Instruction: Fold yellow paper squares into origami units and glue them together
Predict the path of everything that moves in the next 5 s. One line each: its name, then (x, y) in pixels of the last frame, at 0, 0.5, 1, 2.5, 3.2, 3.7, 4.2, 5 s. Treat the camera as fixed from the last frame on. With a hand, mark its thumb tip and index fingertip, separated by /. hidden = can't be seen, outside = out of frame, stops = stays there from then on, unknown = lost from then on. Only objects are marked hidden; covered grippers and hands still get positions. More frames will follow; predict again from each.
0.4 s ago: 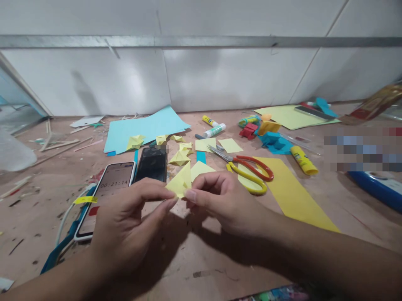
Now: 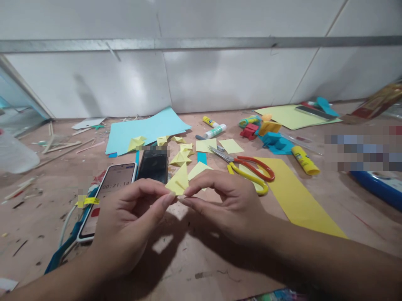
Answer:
folded yellow origami unit: (178, 182) (180, 185) (177, 182) (179, 195) (173, 186) stops
left hand: (173, 192)/(171, 197) (177, 193)/(167, 202) (175, 191)/(164, 202) (177, 199)/(172, 174) (177, 190)/(168, 190) (181, 192)/(171, 186) (184, 192)/(169, 173) (183, 195)/(169, 173)
right hand: (182, 198)/(188, 198) (179, 208)/(194, 205) (186, 191)/(192, 184) (183, 196)/(178, 177) (187, 199)/(183, 202) (182, 190)/(189, 194) (182, 189)/(190, 191) (183, 209)/(181, 202)

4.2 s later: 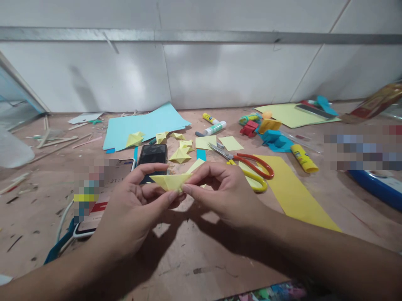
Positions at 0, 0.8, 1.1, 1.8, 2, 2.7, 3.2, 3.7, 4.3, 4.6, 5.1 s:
folded yellow origami unit: (171, 182) (172, 183) (174, 185) (174, 192) (174, 191) (182, 198) (178, 194) (179, 196) (174, 194) (177, 197) (175, 198)
left hand: (183, 188)/(168, 169) (182, 191)/(168, 169) (180, 189)/(173, 174) (191, 197)/(173, 169) (188, 197)/(172, 169) (174, 199)/(176, 190) (177, 195)/(170, 183) (181, 198)/(173, 188) (180, 200)/(172, 178) (182, 208)/(174, 182) (183, 209)/(174, 176)
right hand: (181, 185)/(190, 187) (183, 205)/(181, 198) (181, 195)/(185, 196) (177, 195)/(183, 190) (179, 188)/(189, 194) (185, 191)/(189, 190) (185, 199)/(179, 189) (185, 200)/(178, 190) (184, 199)/(179, 193) (183, 207)/(178, 196) (185, 201)/(178, 202)

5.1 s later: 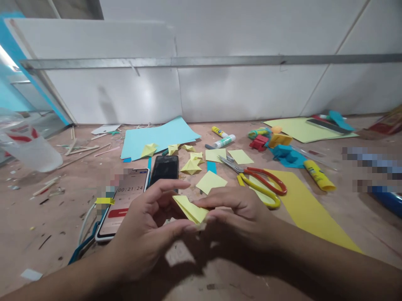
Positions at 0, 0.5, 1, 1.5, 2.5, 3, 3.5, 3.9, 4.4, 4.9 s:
folded yellow origami unit: (191, 209) (196, 206) (204, 205) (202, 201) (198, 211) (205, 215) (199, 206) (196, 196) (197, 201) (200, 205)
left hand: (200, 220)/(191, 189) (178, 207)/(190, 197) (178, 216)/(184, 203) (170, 206)/(185, 208) (179, 208)/(188, 207) (182, 222)/(206, 218) unknown
right hand: (201, 213)/(192, 213) (209, 204)/(195, 199) (216, 198)/(205, 188) (221, 198)/(219, 163) (202, 207)/(200, 196) (206, 194)/(206, 196) (206, 205)/(206, 197) (206, 210)/(208, 208) (196, 207)/(196, 197) (198, 217)/(199, 205)

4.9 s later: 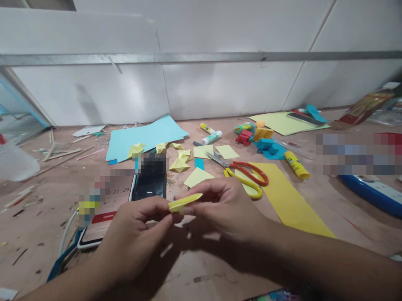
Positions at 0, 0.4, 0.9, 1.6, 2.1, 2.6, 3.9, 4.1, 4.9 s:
folded yellow origami unit: (184, 201) (182, 212) (181, 202) (181, 200) (182, 197) (181, 213) (176, 199) (174, 199) (179, 216)
left hand: (178, 213)/(183, 221) (171, 220)/(174, 218) unknown
right hand: (179, 213)/(182, 201) (182, 225)/(179, 199) (197, 199)/(189, 202) (188, 208)/(203, 208) (181, 208)/(181, 187) (185, 196)/(187, 212) (177, 201)/(184, 194) (179, 204)/(180, 188) (184, 232)/(173, 210)

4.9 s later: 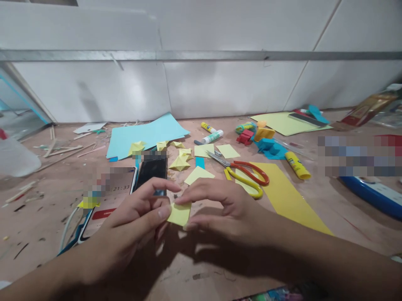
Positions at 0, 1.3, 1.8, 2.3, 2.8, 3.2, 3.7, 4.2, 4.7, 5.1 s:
folded yellow origami unit: (180, 214) (181, 213) (178, 200) (181, 204) (181, 204) (181, 202) (180, 203) (178, 208) (177, 215) (180, 216)
left hand: (173, 203)/(177, 192) (180, 220)/(171, 223) (177, 205)/(172, 212) (178, 204)/(170, 211) (178, 206)/(171, 213) (179, 204)/(169, 210) (171, 196)/(168, 177) (173, 205)/(174, 176) (173, 205)/(177, 178) (172, 208)/(179, 182)
right hand: (185, 229)/(174, 207) (183, 232)/(185, 220) (178, 210)/(186, 204) (177, 213)/(191, 209) (179, 208)/(195, 206) (179, 202)/(193, 202) (179, 205)/(190, 188) (178, 212)/(192, 194) (176, 215)/(190, 196) (173, 217)/(180, 191)

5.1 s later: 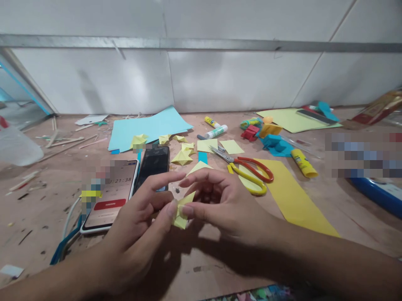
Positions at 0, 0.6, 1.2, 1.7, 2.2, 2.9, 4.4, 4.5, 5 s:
folded yellow origami unit: (183, 210) (186, 190) (189, 176) (190, 188) (163, 175) (145, 149) (116, 144) (118, 145) (131, 130)
blue strip bundle with yellow tape: (81, 218) (81, 218) (77, 220) (73, 178) (69, 162) stops
left hand: (175, 201)/(182, 176) (146, 250)/(126, 249) (71, 239)/(58, 255) (64, 200)/(50, 203) (165, 191)/(152, 196) (142, 162)/(142, 154) (117, 146)/(120, 151) (120, 149)/(122, 152) (138, 137)/(135, 145)
right hand: (176, 210)/(184, 185) (190, 187)/(191, 173) (196, 175)/(193, 162) (192, 189)/(187, 174) (157, 182)/(167, 162) (157, 173)/(161, 171) (144, 187)/(160, 161) (144, 180)/(160, 162) (133, 134)/(137, 144)

